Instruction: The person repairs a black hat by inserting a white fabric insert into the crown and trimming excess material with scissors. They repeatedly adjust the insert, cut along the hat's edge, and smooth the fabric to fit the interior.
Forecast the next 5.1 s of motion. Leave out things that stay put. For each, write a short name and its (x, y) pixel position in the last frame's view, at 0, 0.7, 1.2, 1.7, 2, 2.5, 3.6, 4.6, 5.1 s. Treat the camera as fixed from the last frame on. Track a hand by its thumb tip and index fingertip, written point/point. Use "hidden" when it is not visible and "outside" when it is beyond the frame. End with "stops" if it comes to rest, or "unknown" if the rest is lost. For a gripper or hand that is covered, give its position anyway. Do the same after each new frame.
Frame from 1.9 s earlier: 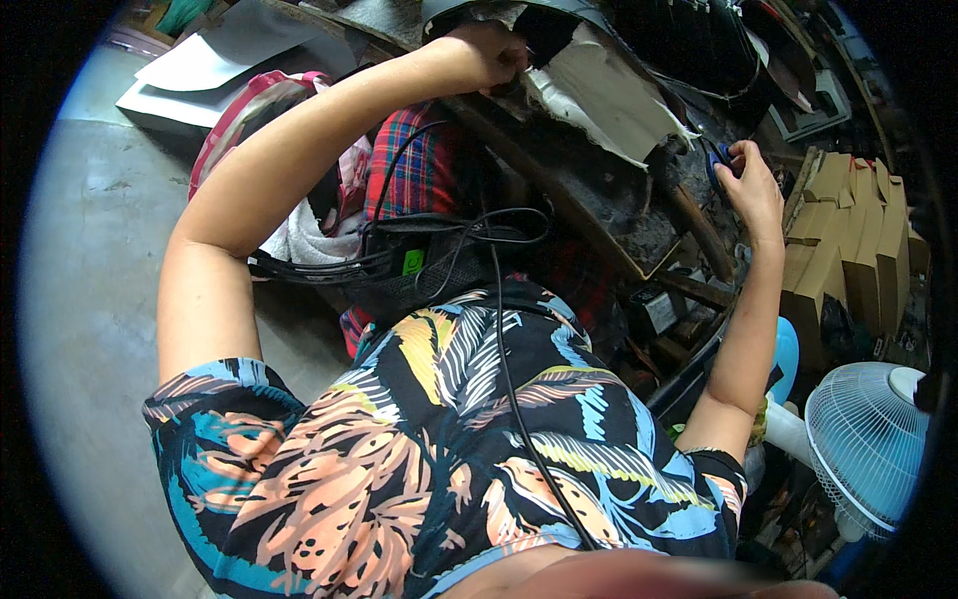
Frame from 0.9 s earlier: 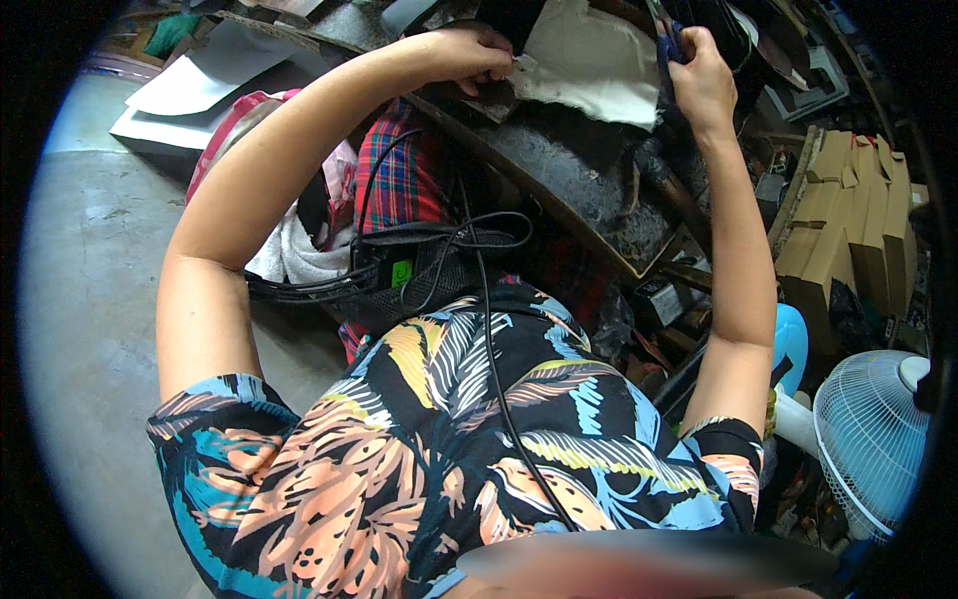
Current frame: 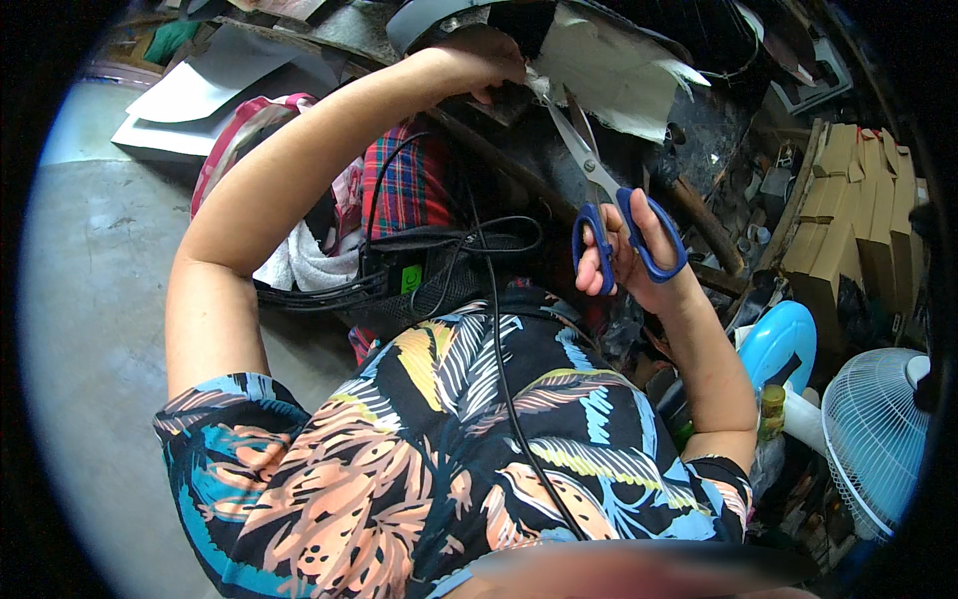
blue-handled scissors: (602, 183) (650, 173) (617, 197) (597, 180) (590, 183) (593, 187) (602, 192) (743, 170) (735, 146)
black hat with white fabric lining: (554, 37) (605, 60) (614, 66) (606, 71) (606, 73) (604, 77) (602, 85) (625, 56) (625, 56)
left hand: (528, 76)/(524, 72) (564, 67)/(568, 75) (582, 94)/(585, 96) (590, 103)/(578, 104) (588, 112)/(573, 108) (580, 116)/(571, 112) (575, 108)/(568, 109) (361, 10)/outside (516, 67)/(480, 55)
right hand: (641, 185)/(586, 237) (696, 186)/(627, 224) (660, 215)/(583, 252) (627, 194)/(557, 227) (626, 196)/(555, 226) (633, 201)/(563, 232) (639, 202)/(579, 235) (745, 187)/(761, 188) (737, 122)/(750, 104)

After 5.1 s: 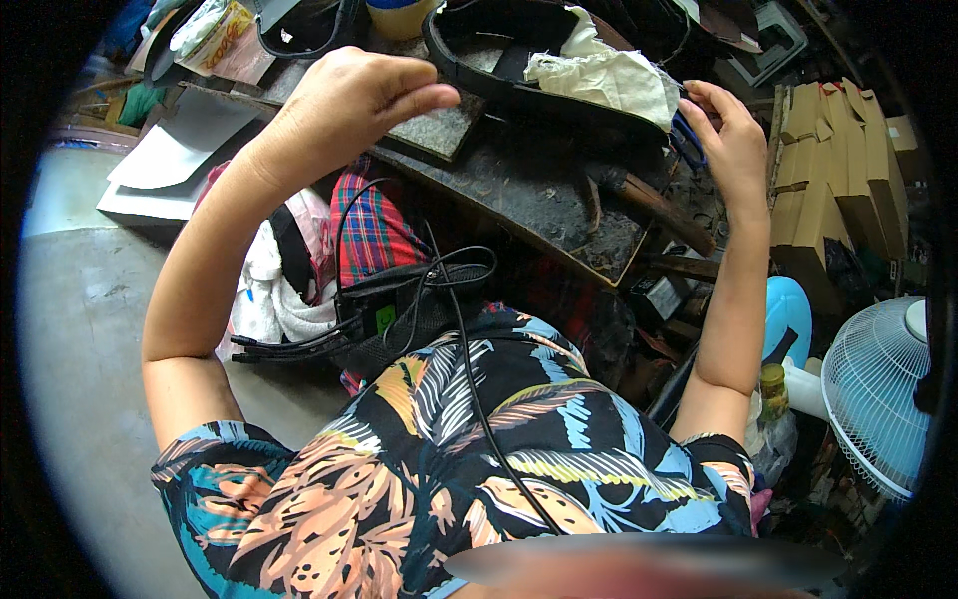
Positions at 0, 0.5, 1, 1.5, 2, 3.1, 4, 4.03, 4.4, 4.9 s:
blue-handled scissors: (683, 132) (674, 123) (664, 113) stops
black hat with white fabric lining: (554, 69) (526, 58) (516, 33) (495, 51) (486, 45) (487, 50) (486, 52) (486, 52) (485, 52) (477, 56)
left hand: (440, 104)/(409, 98) (343, 65)/(336, 58) (444, 53)/(448, 32) (419, 110)/(427, 103) (458, 82)/(460, 75) (471, 90)/(461, 74) (463, 76)/(452, 76) (465, 75)/(453, 73) (463, 75)/(453, 66) (444, 89)/(450, 79)
right hand: (679, 107)/(690, 85) (582, 101)/(578, 54) (533, 48)/(518, 42) (521, 117)/(510, 102) (508, 110)/(505, 94) (506, 93)/(504, 83) (490, 118)/(482, 99) (490, 119)/(482, 100) (489, 124)/(477, 101) (476, 131)/(465, 109)

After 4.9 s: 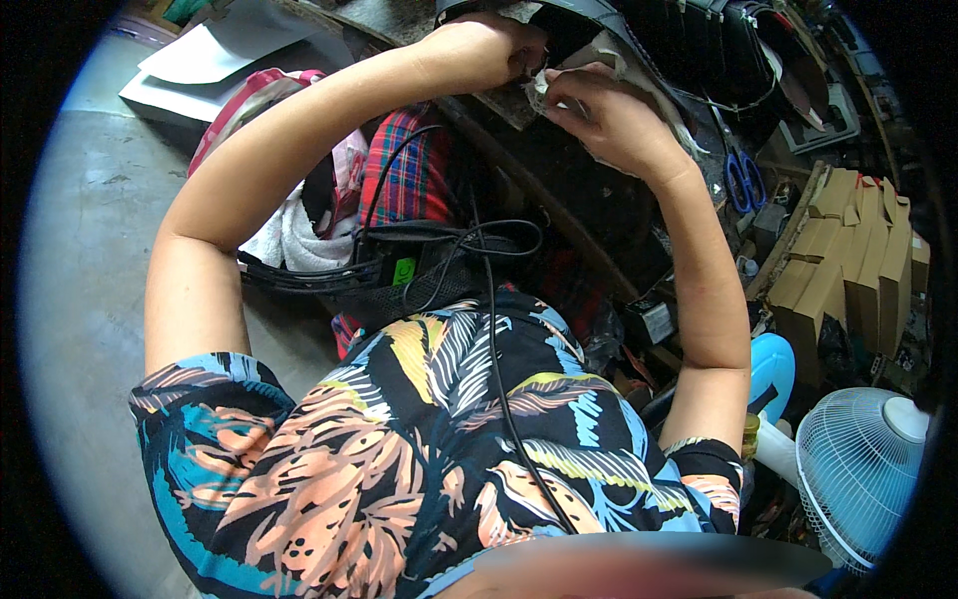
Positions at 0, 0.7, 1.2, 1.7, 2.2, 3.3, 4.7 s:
left hand: (527, 61)/(535, 53) (450, 117)/(447, 99) (545, 71)/(535, 56) (543, 57)/(537, 54) (545, 60)/(535, 54) (511, 111)/(544, 88) (549, 65)/(564, 54)
right hand: (553, 111)/(546, 86) (561, 108)/(553, 90) (562, 115)/(558, 88) (555, 99)/(551, 73) (552, 100)/(554, 77) (576, 124)/(569, 104) (558, 108)/(557, 98)

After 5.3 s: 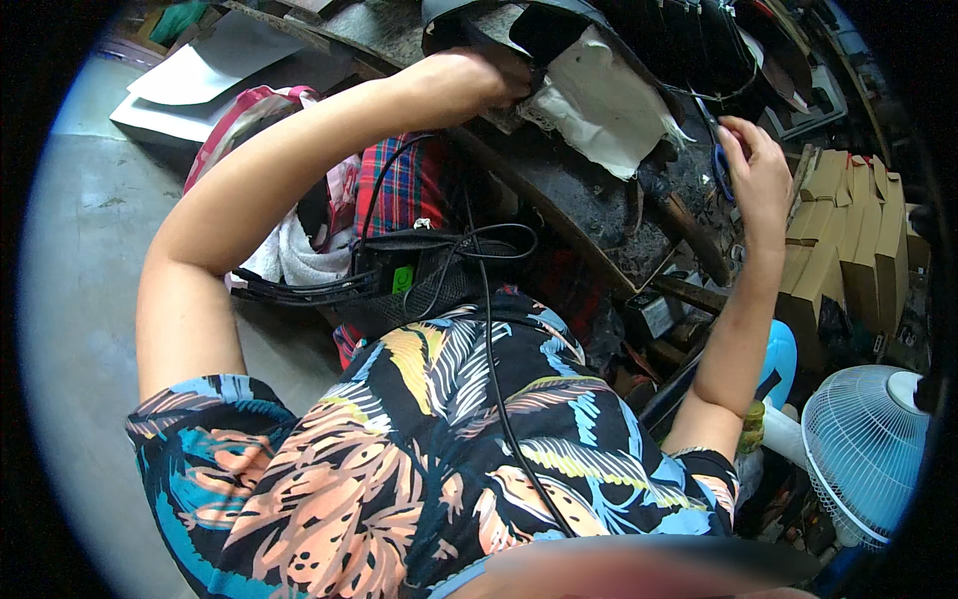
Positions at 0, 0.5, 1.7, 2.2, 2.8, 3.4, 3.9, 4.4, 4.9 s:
blue-handled scissors: (716, 147) (733, 148) (627, 142) (749, 153) (717, 148) stops
black hat with white fabric lining: (561, 63) (560, 62) (555, 61) (556, 62) (572, 43) stops
left hand: (494, 100)/(522, 88) (487, 102)/(526, 91) (482, 105)/(515, 99) (495, 106)/(543, 88) (548, 56)/(554, 45) (554, 79)/(555, 48) (555, 92)/(571, 28) (554, 93)/(568, 27) (546, 97)/(554, 15)
right hand: (721, 133)/(725, 122) (737, 176)/(746, 167) (625, 164)/(660, 167) (741, 175)/(750, 181) (568, 130)/(582, 92) (590, 128)/(589, 116) (612, 77)/(594, 55) (598, 83)/(606, 76) (579, 90)/(568, 49)

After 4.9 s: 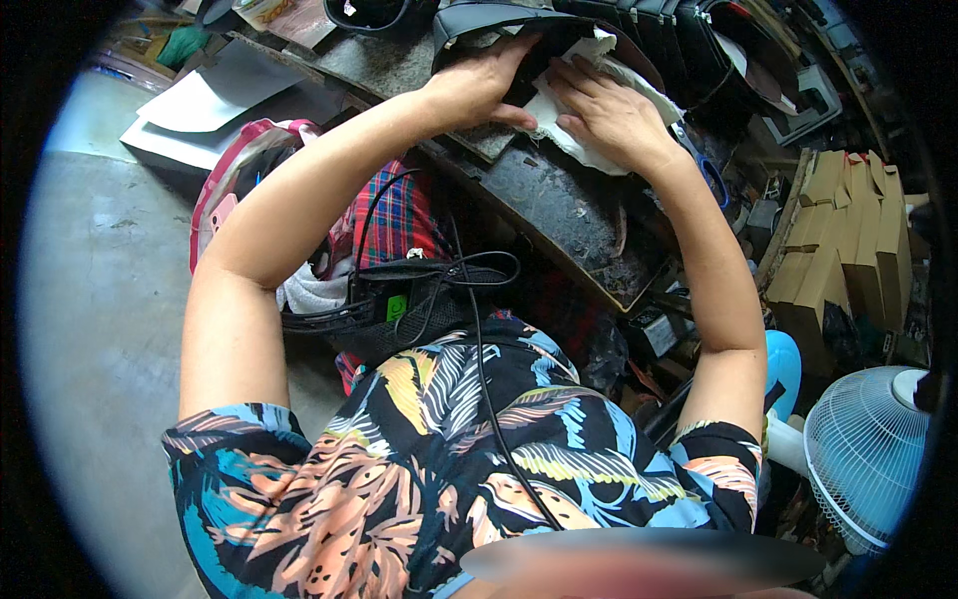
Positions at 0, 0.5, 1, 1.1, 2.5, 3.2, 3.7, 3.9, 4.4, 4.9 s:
black hat with white fabric lining: (551, 72) (548, 72) (549, 73) (548, 70) (568, 76) (519, 71) (525, 42) (483, 68) (509, 62) (515, 75)
wooden-handled hammer: (653, 234) (653, 234) (653, 234) (653, 234) (577, 119) (674, 215) (649, 217) stops
left hand: (531, 124)/(534, 41) (509, 145)/(523, 95) (495, 145)/(514, 110) (495, 140)/(514, 112) (442, 34)/(458, 6) (402, 12)/(393, 12) outside outside (503, 99)/(513, 62) (486, 124)/(509, 111)
right hand: (564, 114)/(551, 74) (561, 119)/(552, 75) (544, 126)/(536, 86) (557, 129)/(548, 94) (572, 126)/(576, 96) (672, 218)/(682, 189) outside (526, 30)/(529, 29) (574, 52)/(589, 22) (553, 129)/(540, 96)

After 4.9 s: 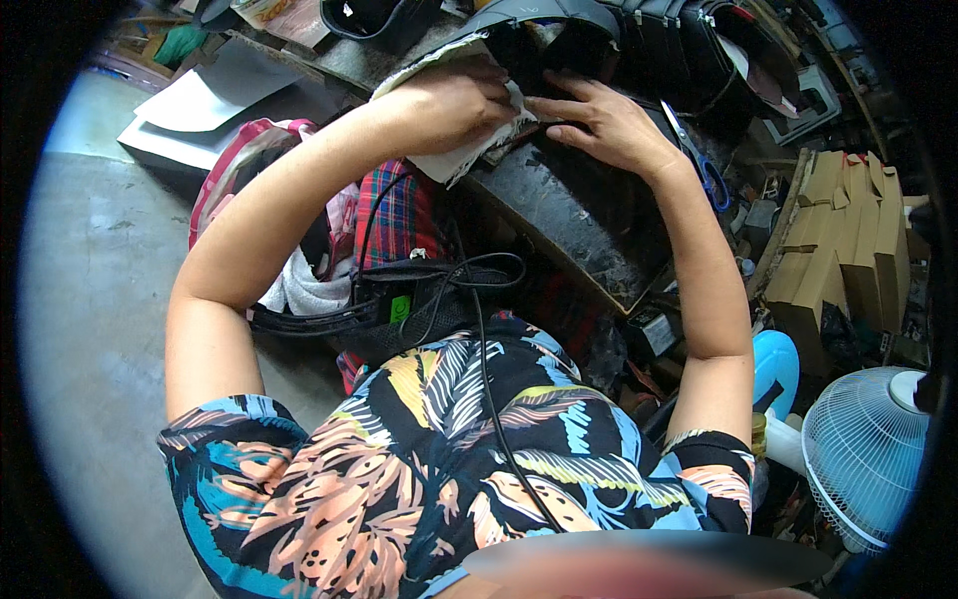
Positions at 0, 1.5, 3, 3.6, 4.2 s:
black hat with white fabric lining: (516, 75) (497, 67) (563, 61) (555, 66) (616, 96)
wooden-handled hammer: (656, 228) (599, 81) (660, 204) stops
left hand: (488, 124)/(511, 111) (489, 128)/(501, 120) (481, 21)/(477, 22) (475, 66)/(471, 54) (522, 64)/(554, 28)
right hand: (554, 129)/(541, 96) (583, 79)/(587, 54) (611, 102)/(616, 92) (640, 90)/(637, 78) (723, 89)/(691, 62)

